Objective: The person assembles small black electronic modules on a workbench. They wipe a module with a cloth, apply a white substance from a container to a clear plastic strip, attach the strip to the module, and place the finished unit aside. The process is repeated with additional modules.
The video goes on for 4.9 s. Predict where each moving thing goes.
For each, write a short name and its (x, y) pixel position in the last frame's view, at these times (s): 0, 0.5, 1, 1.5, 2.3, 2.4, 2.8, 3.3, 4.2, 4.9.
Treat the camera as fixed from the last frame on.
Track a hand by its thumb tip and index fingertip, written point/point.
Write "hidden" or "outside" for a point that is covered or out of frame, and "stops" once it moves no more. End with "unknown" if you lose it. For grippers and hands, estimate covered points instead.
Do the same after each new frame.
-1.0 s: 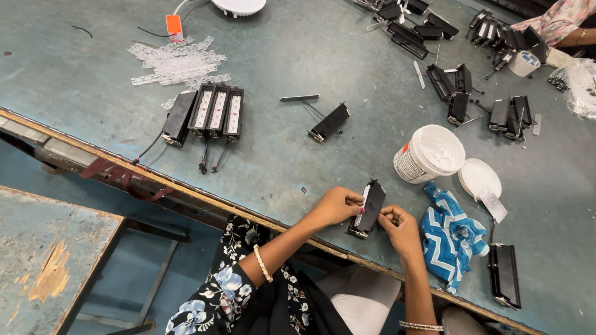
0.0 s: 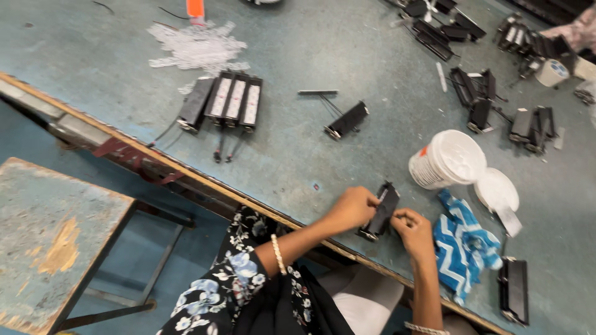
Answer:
black LED module with wire: (380, 211) (384, 201) (389, 189) (382, 198) (352, 190) (347, 191) (349, 190) (351, 195) (352, 195) (346, 202)
blue and white zigzag cloth: (464, 247) hidden hidden hidden (458, 244) (454, 245) (452, 244) (407, 219) (389, 222) (382, 198)
left hand: (371, 210)/(377, 203) (386, 212)/(378, 203) (382, 208)/(382, 199) (378, 210)/(376, 202) (358, 210)/(348, 174) (353, 215)/(335, 169) (344, 219)/(343, 170) (350, 218)/(332, 171) (344, 217)/(331, 168) (336, 210)/(332, 167)

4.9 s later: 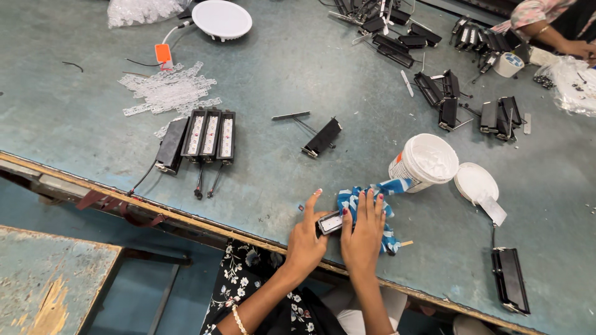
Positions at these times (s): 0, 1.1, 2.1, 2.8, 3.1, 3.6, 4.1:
black LED module with wire: (337, 221) (350, 217) (351, 206) (351, 206) (350, 208) (407, 247) outside
blue and white zigzag cloth: (371, 212) (351, 230) (357, 255) (263, 196) (268, 203) (281, 202) (294, 213)
left hand: (328, 230)/(317, 189) (323, 233)/(308, 187) (349, 260)/(361, 269) (267, 199)/(265, 195) (273, 208)/(272, 203) (279, 213)/(275, 215) (279, 216)/(280, 198)
right hand: (351, 209)/(365, 192) (387, 222)/(371, 219) (393, 248)/(385, 261) (321, 237)/(329, 217) (313, 211)/(330, 206) (440, 263)/(433, 262) outside

